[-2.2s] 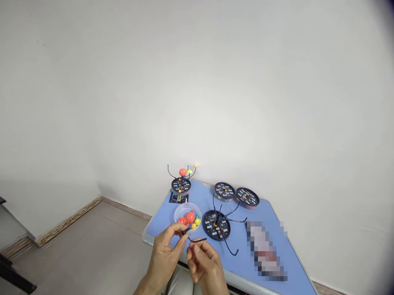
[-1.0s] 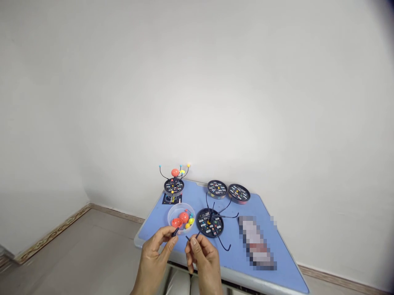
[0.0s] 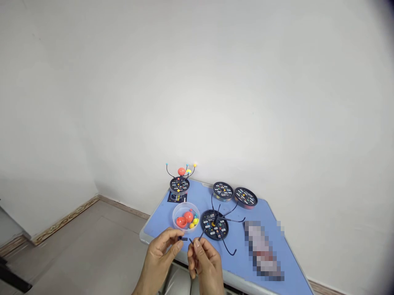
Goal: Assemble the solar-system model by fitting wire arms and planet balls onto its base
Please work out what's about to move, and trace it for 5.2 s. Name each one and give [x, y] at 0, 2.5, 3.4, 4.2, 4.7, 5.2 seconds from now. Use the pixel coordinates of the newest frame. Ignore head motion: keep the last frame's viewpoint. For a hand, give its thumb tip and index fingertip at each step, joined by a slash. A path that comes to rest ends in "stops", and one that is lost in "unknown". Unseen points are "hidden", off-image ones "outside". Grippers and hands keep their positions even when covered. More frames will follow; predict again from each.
short curved black wire arm: [198, 241] [218, 246] [211, 244] [208, 242] [210, 244] [210, 245]
small black arm connector: [183, 238] [199, 241] [195, 240] [192, 238] [194, 242] [194, 243]
left hand: [183, 239]/[184, 236] [200, 240]/[200, 238] [196, 240]/[196, 237] [193, 238]/[192, 236] [194, 243]/[194, 239] [194, 243]/[195, 239]
right hand: [196, 239]/[191, 252] [217, 248]/[210, 252] [211, 242]/[204, 253] [208, 239]/[201, 252] [208, 246]/[202, 255] [209, 247]/[203, 257]

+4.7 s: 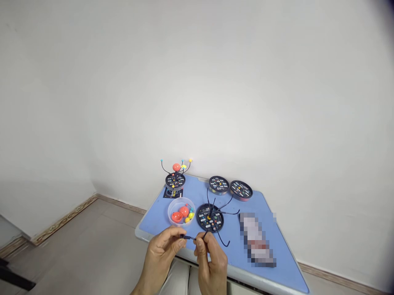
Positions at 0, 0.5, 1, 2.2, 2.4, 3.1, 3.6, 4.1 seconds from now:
short curved black wire arm: [201, 238] [201, 238] [201, 238] [238, 219] [233, 203] [220, 202] [219, 204] [214, 207]
small black arm connector: [185, 237] [185, 237] [186, 237] [225, 217] [224, 204] [214, 201] [215, 201] [213, 206]
left hand: [185, 238]/[186, 233] [185, 238]/[187, 233] [186, 238]/[187, 234] [198, 220]/[201, 212] [198, 204]/[203, 204] [212, 202]/[218, 198] [206, 200]/[213, 198] [208, 203]/[217, 206]
right hand: [200, 240]/[194, 248] [201, 240]/[195, 250] [200, 240]/[194, 249] [236, 216]/[233, 224] [231, 199]/[232, 212] [219, 200]/[219, 210] [218, 202]/[218, 211] [215, 207]/[216, 217]

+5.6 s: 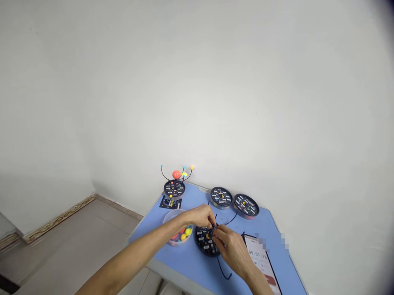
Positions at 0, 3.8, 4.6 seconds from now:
bright yellow planet ball: [188, 232] outside outside
left hand: [208, 227]/[217, 228] [182, 289]/[189, 286] [202, 294]/outside
right hand: [215, 234]/[210, 239] outside/[181, 288] outside

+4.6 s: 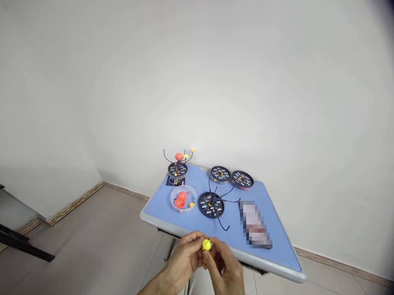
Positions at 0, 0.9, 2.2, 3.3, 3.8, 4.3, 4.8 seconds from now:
bright yellow planet ball: [207, 244] [231, 242] [232, 223] [229, 223] [227, 223] stops
left hand: [207, 236]/[208, 244] [224, 235]/[223, 246] [227, 226]/[236, 229] [229, 226]/[231, 239] [226, 226]/[226, 240] [224, 224]/[226, 238] [224, 224]/[228, 235]
right hand: [206, 250]/[205, 242] [232, 243]/[227, 239] [234, 219]/[227, 222] [230, 224]/[222, 224] [228, 223]/[228, 232] [220, 221]/[231, 232] [225, 226]/[220, 220]

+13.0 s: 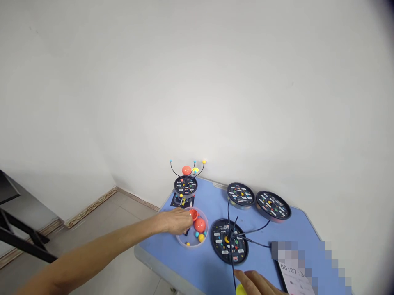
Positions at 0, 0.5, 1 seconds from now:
left hand: [182, 231]/[181, 230] [180, 231]/[182, 234] [185, 220]/[185, 220]

